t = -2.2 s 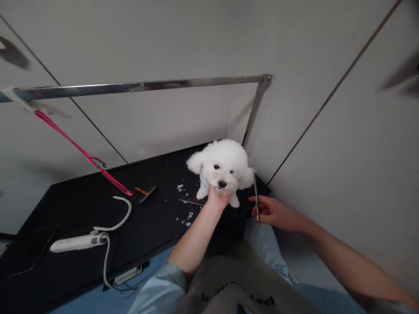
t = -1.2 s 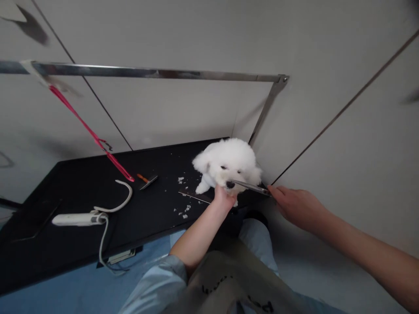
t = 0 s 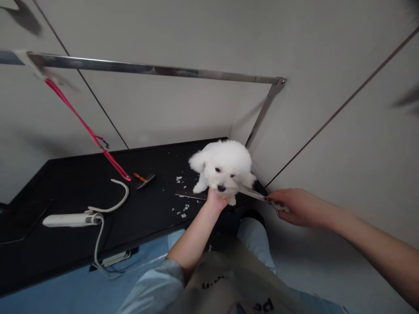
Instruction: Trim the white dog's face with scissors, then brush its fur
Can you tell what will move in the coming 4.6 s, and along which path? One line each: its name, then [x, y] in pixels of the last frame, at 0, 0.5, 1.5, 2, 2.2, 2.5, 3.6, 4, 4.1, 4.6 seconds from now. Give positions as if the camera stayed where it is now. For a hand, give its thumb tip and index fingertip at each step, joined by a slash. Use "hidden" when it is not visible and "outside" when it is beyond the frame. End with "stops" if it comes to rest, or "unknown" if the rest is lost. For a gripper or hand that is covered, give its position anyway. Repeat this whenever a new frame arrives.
steel grooming scissors: [259, 196] hidden hidden [248, 192] [250, 191] [249, 188] [238, 193] [241, 208] [245, 213] [240, 186]
left hand: [218, 177]/[224, 175] [220, 178]/[226, 175] [216, 183]/[221, 183] [215, 184]/[220, 184] [215, 184]/[222, 182] [218, 182]/[224, 180] [215, 181]/[224, 180] unknown

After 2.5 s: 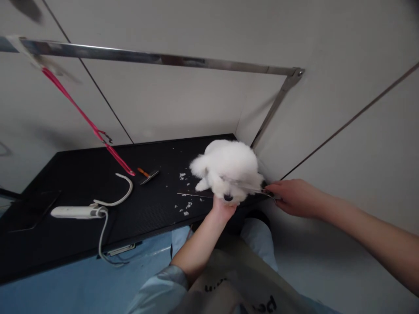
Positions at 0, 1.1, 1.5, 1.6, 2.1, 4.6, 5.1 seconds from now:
steel grooming scissors: [257, 190] [245, 196] [247, 213] [252, 219] [246, 187] [253, 193] hidden
right hand: [276, 198]/[268, 197] [269, 210]/[251, 211] [268, 229]/[251, 224] [267, 235]/[253, 228] [246, 195]/[247, 188] [270, 198]/[262, 194] unknown

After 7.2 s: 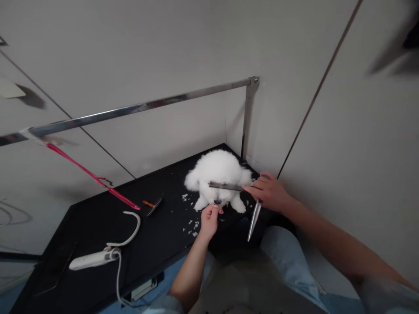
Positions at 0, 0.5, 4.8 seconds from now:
steel grooming scissors: [255, 218] hidden [192, 212]
metal comb: [227, 187] [243, 179] [146, 236]

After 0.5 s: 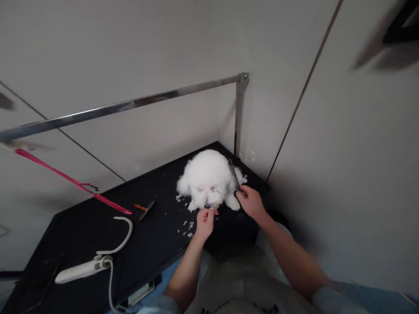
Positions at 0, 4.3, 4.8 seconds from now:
metal comb: [235, 177] [139, 242] [139, 242]

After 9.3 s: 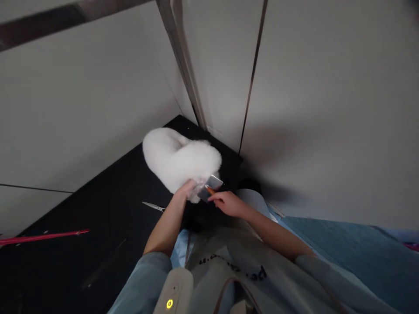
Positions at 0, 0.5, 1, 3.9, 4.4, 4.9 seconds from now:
orange-handled slicker brush: [210, 188] [212, 186] hidden [218, 192] [217, 173] [221, 191]
left hand: [207, 180]/[205, 181] [207, 179]/[207, 179] [206, 178]/[206, 179] [211, 171]/[213, 169] [208, 170]/[213, 169] [211, 175]/[213, 173]
right hand: [219, 201]/[210, 201] [224, 197]/[215, 189] unknown

